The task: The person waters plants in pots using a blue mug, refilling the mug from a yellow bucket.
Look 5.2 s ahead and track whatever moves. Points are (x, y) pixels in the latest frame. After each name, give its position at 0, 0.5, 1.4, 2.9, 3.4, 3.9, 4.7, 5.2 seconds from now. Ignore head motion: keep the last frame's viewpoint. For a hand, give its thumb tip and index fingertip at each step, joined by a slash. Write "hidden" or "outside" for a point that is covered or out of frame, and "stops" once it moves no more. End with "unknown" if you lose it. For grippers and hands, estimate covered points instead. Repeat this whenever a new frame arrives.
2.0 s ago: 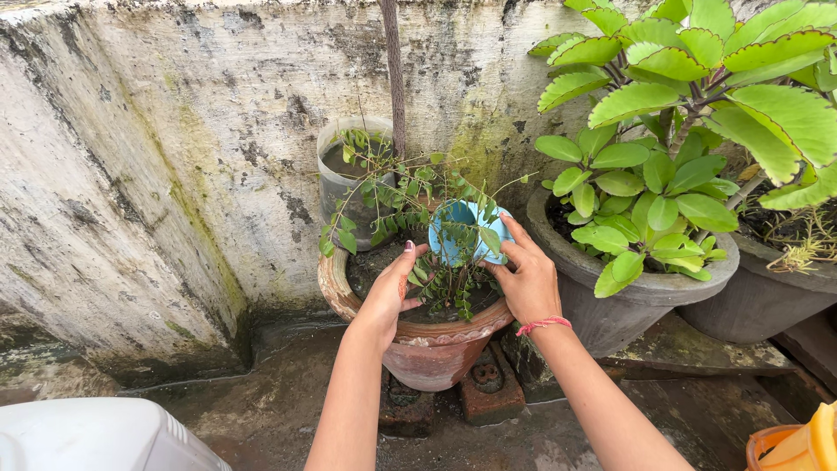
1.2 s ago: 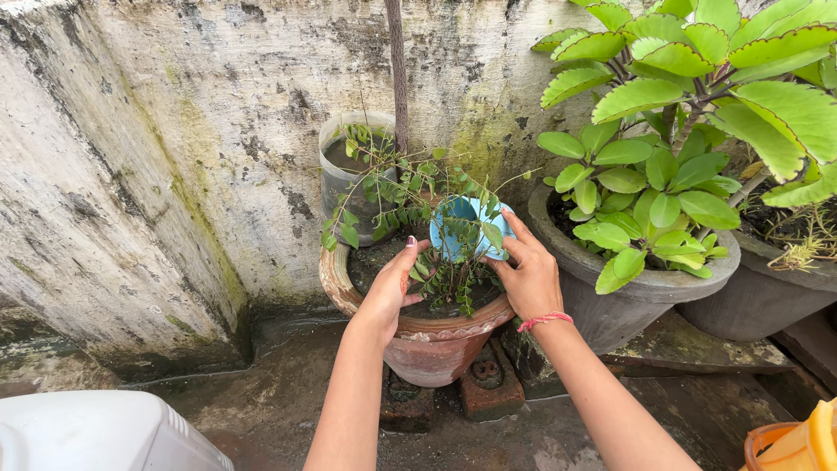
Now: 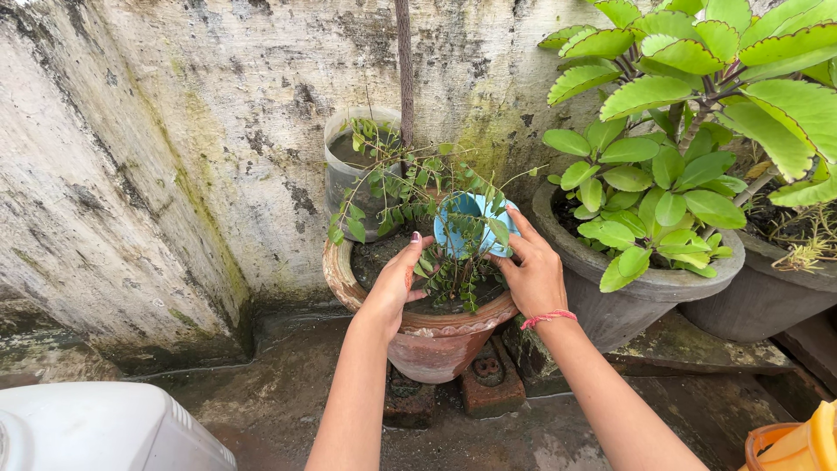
left hand: (417, 236)/(434, 238) (416, 236)/(433, 239) (419, 237)/(433, 238) (437, 247)/(421, 236) (455, 261)/(426, 236) (465, 273)/(428, 239) stops

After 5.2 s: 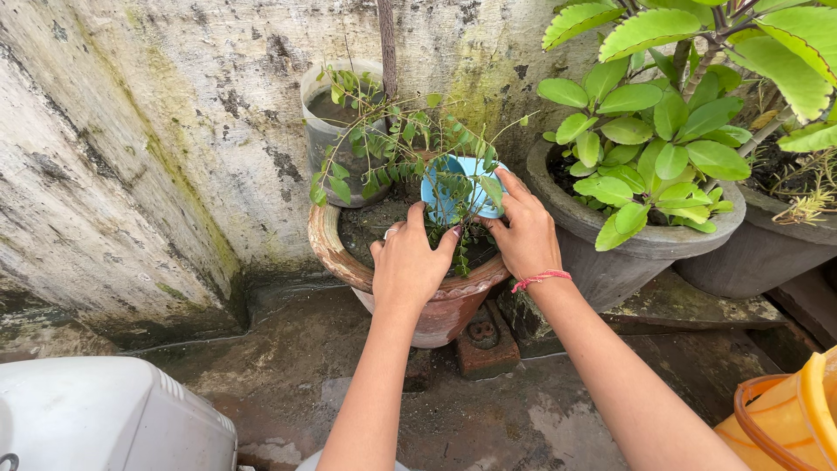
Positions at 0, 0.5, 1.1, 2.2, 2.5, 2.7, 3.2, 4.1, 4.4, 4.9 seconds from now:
left hand: (453, 233)/(417, 206) (453, 234)/(417, 207) (453, 233)/(417, 207) (454, 232)/(417, 205) (454, 232)/(417, 205) (455, 232)/(418, 205) (455, 231)/(418, 205) (393, 208)/(386, 187) (388, 210)/(381, 188) (393, 207)/(392, 193)

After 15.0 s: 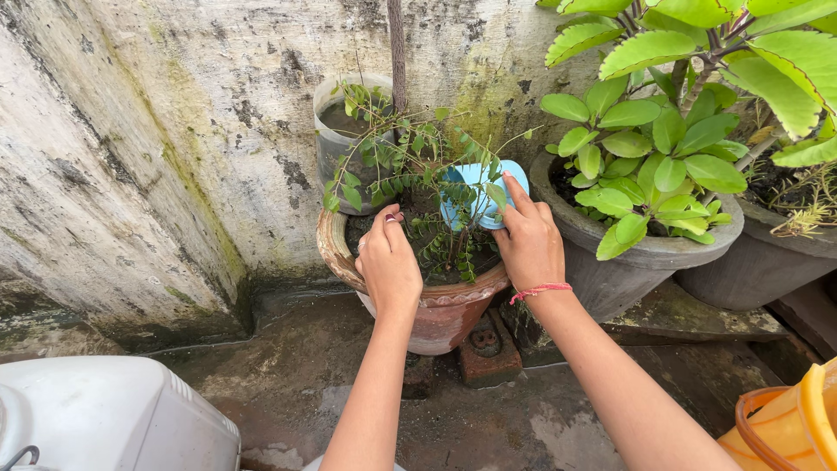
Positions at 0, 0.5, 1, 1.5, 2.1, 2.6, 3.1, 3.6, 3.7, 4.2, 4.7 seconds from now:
light blue plastic mug: (484, 195) (483, 196) (484, 195) (483, 195) (487, 194) (601, 202) outside outside outside outside outside
left hand: (388, 221)/(395, 209) (389, 222)/(396, 210) (388, 223)/(395, 210) (388, 222)/(395, 210) (388, 222)/(395, 210) (441, 266)/(437, 244) outside outside/(819, 448) outside/(811, 450) outside (758, 278)/(766, 239)
right hand: (501, 232)/(496, 201) (501, 232)/(494, 197) (501, 233)/(495, 199) (501, 234)/(495, 201) (497, 225)/(507, 209) (619, 237)/(621, 226) outside outside outside outside outside

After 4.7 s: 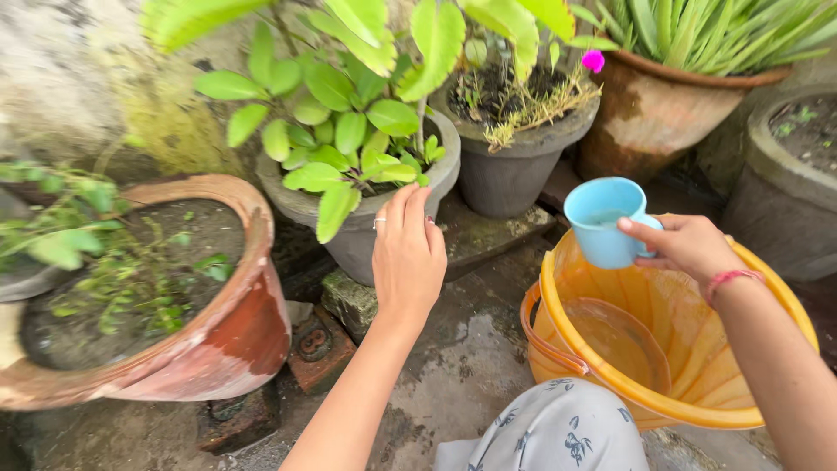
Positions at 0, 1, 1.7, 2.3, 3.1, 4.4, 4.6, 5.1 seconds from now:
light blue plastic mug: (608, 222) (498, 178) (468, 160) (455, 162) stops
left hand: (430, 221)/(426, 191) (396, 270)/(383, 229) (396, 208)/(393, 189) (374, 240)/(358, 200) (366, 250)/(363, 207) (365, 256)/(362, 211) stops
right hand: (625, 226)/(632, 240) (490, 174)/(531, 166) (458, 159)/(494, 155) (439, 178)/(475, 170) stops

